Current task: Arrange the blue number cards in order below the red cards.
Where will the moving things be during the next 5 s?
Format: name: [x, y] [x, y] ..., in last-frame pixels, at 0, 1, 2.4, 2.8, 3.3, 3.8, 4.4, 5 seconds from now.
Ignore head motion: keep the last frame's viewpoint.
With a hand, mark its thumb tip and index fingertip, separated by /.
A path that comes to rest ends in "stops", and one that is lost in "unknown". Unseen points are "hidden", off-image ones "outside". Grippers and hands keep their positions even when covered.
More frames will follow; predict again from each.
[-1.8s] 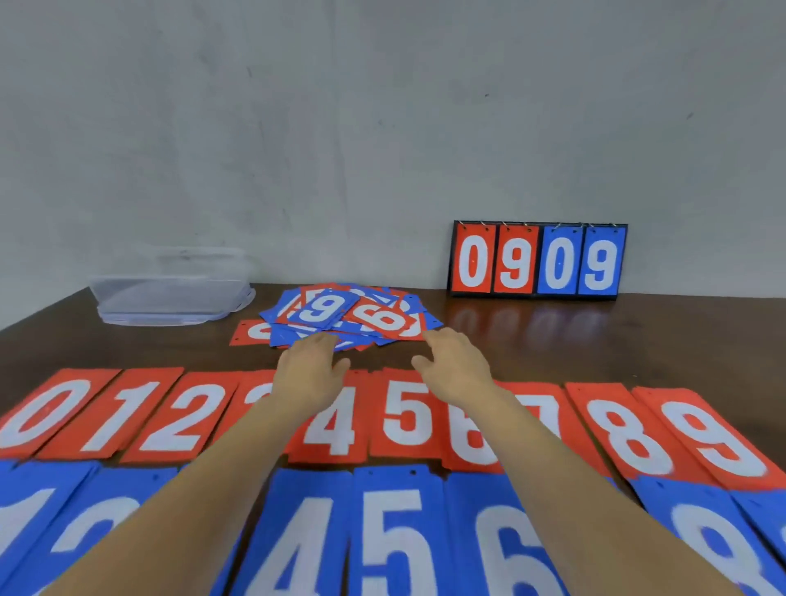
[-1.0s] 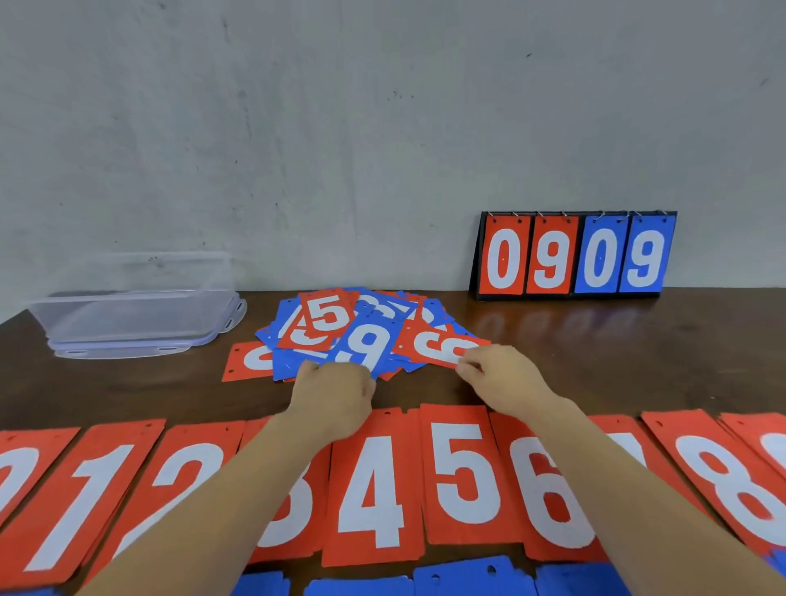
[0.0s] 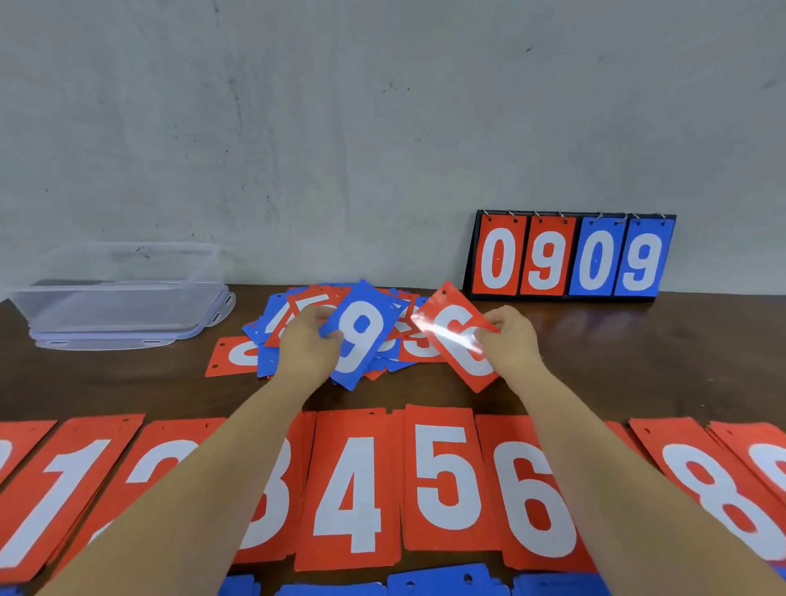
blue number 9 card: [359, 333] hidden outside outside outside stops
red number 6 card: [458, 335] [529, 373] [532, 487] stops
red number 5 card: [313, 304] [313, 304] [313, 304] [313, 304] [313, 304] [313, 304] [313, 304] [331, 321]
blue number 3 card: [369, 305] [369, 305] [369, 305] [369, 305] [369, 305] [369, 305] [369, 305] [398, 324]
left hand: [334, 329]/[327, 311] [505, 353]/[501, 360] [540, 488]/[496, 443] [597, 507]/[540, 452] [687, 570]/[606, 483] [526, 472]/[466, 410] [330, 366]/[302, 337] [324, 361]/[322, 338]
right hand: [476, 327]/[482, 317] [560, 363]/[563, 369] outside outside outside [663, 502]/[663, 418] [375, 353]/[390, 321] [392, 363]/[412, 337]

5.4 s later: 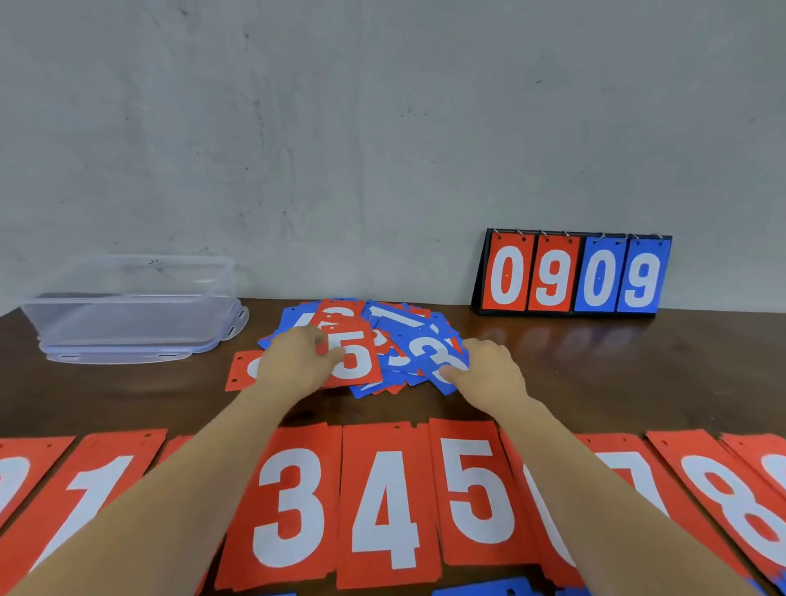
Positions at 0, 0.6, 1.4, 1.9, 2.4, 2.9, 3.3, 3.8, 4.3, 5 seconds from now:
red number 5 card: [350, 356] [351, 351] [471, 377] [622, 410] [590, 548] [567, 595] [586, 584] [510, 504] [469, 486] [472, 494]
blue number 3 card: [436, 356] [441, 358] [466, 341] [519, 413] [425, 500] [254, 556] outside outside stops
left hand: [343, 346]/[326, 342] [325, 341]/[320, 336] [441, 345]/[450, 347] [567, 459]/[537, 444] outside/[465, 588] outside outside outside outside/[282, 507] [358, 437]/[340, 375]
right hand: [440, 363]/[461, 348] [455, 351]/[462, 343] [512, 342]/[519, 349] [643, 441]/[641, 446] [672, 570]/[660, 503] outside/[641, 547] outside/[664, 535] [543, 503]/[560, 466] [489, 481]/[497, 448] [436, 403]/[447, 363]

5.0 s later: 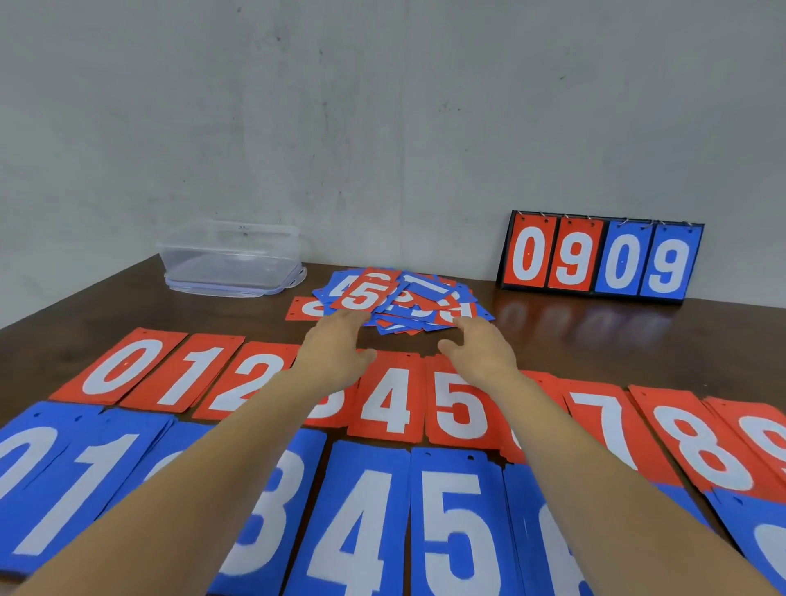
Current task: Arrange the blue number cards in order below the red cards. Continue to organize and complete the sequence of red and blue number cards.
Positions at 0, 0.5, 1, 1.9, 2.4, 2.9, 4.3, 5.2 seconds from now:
red number 5 card: [365, 294] [363, 296] [379, 311] [380, 313] [405, 285] [450, 294] [282, 413] [465, 419]
blue number 1 card: [425, 285] [425, 285] [457, 316] [467, 317] [466, 284] [410, 319] [124, 458] [106, 465]
left hand: [375, 348]/[367, 305] [381, 328]/[370, 300] [391, 325]/[394, 327] [356, 303]/[353, 297] [385, 288]/[376, 284] [381, 312]/[383, 318] [54, 469]/[9, 475] [283, 412]/[276, 365]
right hand: [440, 337]/[455, 311] [413, 309]/[432, 296] [464, 328]/[478, 338] [476, 314]/[488, 304] [485, 284]/[491, 290] [437, 323]/[445, 329] [277, 426]/[309, 396] [480, 426]/[503, 405]

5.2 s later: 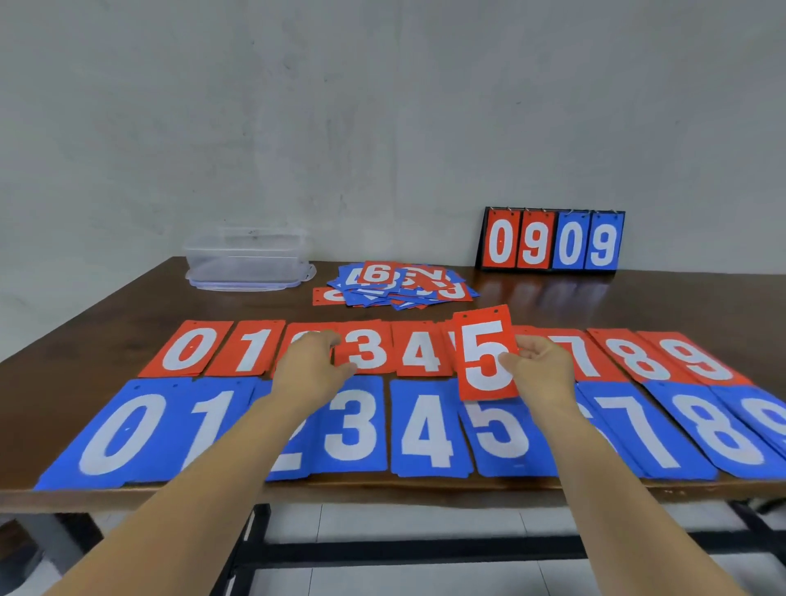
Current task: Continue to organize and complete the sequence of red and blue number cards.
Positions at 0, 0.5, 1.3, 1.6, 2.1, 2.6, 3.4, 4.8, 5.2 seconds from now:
red number 6 card: [378, 273] [378, 273] [378, 273] [378, 273] [380, 273] [402, 295] [397, 297] [483, 305] [444, 317]
red number 2 card: [425, 274] [425, 274] [425, 274] [425, 274] [428, 274] [459, 295] [466, 299] [461, 304] [347, 304]
left hand: [354, 360]/[338, 330] [405, 343]/[386, 314] [417, 321]/[401, 299] [408, 297]/[390, 279] [407, 289]/[384, 275] [412, 295]/[402, 299] [386, 286]/[381, 279] [445, 303]/[439, 310] [335, 302]/[331, 305]
right hand: [500, 352]/[512, 339] [486, 348]/[496, 338] [474, 315]/[476, 298] [444, 298]/[452, 283] [427, 287]/[441, 278] [473, 297]/[481, 299] [475, 285]/[478, 281] [499, 300]/[506, 286] [459, 301]/[467, 290]

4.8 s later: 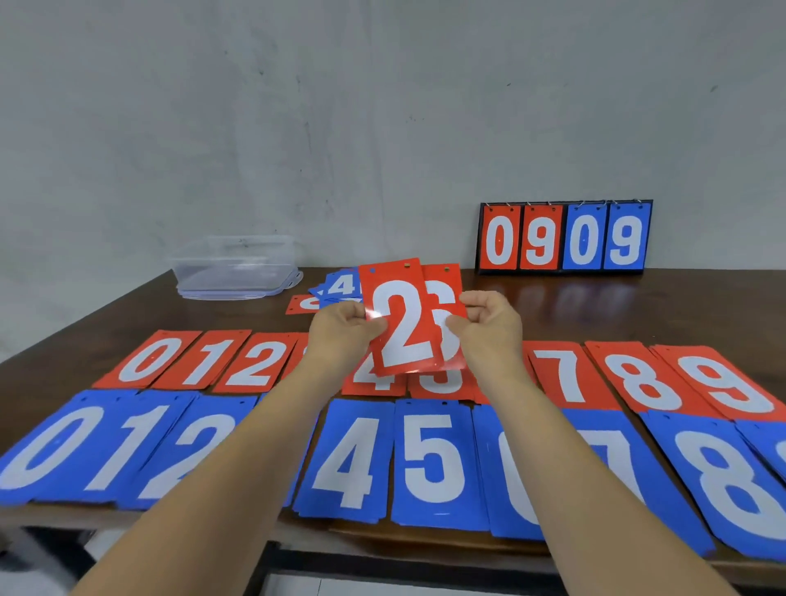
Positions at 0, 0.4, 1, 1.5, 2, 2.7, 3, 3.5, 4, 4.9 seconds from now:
red number 6 card: [440, 316] [396, 329] [364, 343] [425, 358] [512, 358] [501, 371] stops
red number 2 card: [400, 317] [279, 317] [249, 359] [256, 364] stops
blue number 4 card: [343, 285] [343, 285] [343, 285] [343, 285] [343, 285] [343, 285] [343, 285] [343, 285] [342, 296] [349, 310]
blue number 6 card: [364, 283] [364, 283] [364, 283] [364, 283] [364, 283] [364, 283] [364, 283] [364, 283] [384, 296] [420, 313]
left hand: [385, 315]/[380, 323] [271, 314]/[271, 317] [248, 354]/[239, 355] [290, 350]/[277, 327] [396, 343]/[383, 318] [418, 357]/[399, 324] [392, 334]/[373, 305] [351, 308]/[329, 285] [341, 315]/[333, 301] [351, 312]/[331, 290]
right hand: [449, 311]/[459, 295] [405, 313]/[420, 299] [373, 327]/[380, 320] [433, 344]/[442, 339] [521, 348]/[531, 346] [472, 350]/[482, 320] [436, 330]/[449, 301] [358, 296]/[365, 279] [384, 308]/[391, 302] [395, 308]/[420, 286]

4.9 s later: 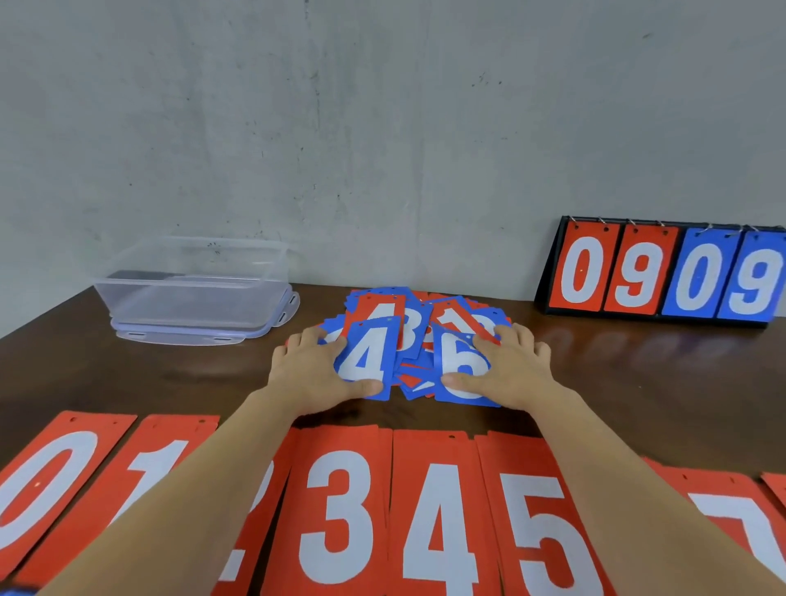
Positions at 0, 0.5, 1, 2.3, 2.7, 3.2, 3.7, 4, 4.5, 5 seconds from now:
blue number 4 card: [367, 359] [359, 344] [362, 338] outside outside outside outside outside outside hidden
blue number 6 card: [464, 365] [475, 355] [524, 350] outside outside outside outside hidden hidden hidden
red number 4 card: [379, 311] [379, 311] [379, 311] [379, 311] [379, 311] [379, 311] [379, 311] [391, 327] [399, 365] [396, 367]
red number 1 card: [454, 320] [454, 320] [454, 320] [454, 320] [454, 320] [454, 320] [454, 320] [460, 333] [503, 366] [498, 368]
left hand: [379, 383]/[344, 334] [342, 358]/[335, 324] [348, 379]/[333, 356] outside outside [447, 556]/[402, 458] [427, 397]/[397, 349] [429, 379]/[398, 336] [396, 378]/[392, 360] [424, 392]/[382, 335]
right hand: [444, 376]/[472, 333] [495, 369]/[507, 340] [561, 380]/[569, 355] outside outside [608, 556]/[633, 469] [492, 385]/[499, 356] [461, 373]/[478, 348] [519, 382]/[527, 373] [488, 384]/[513, 338]

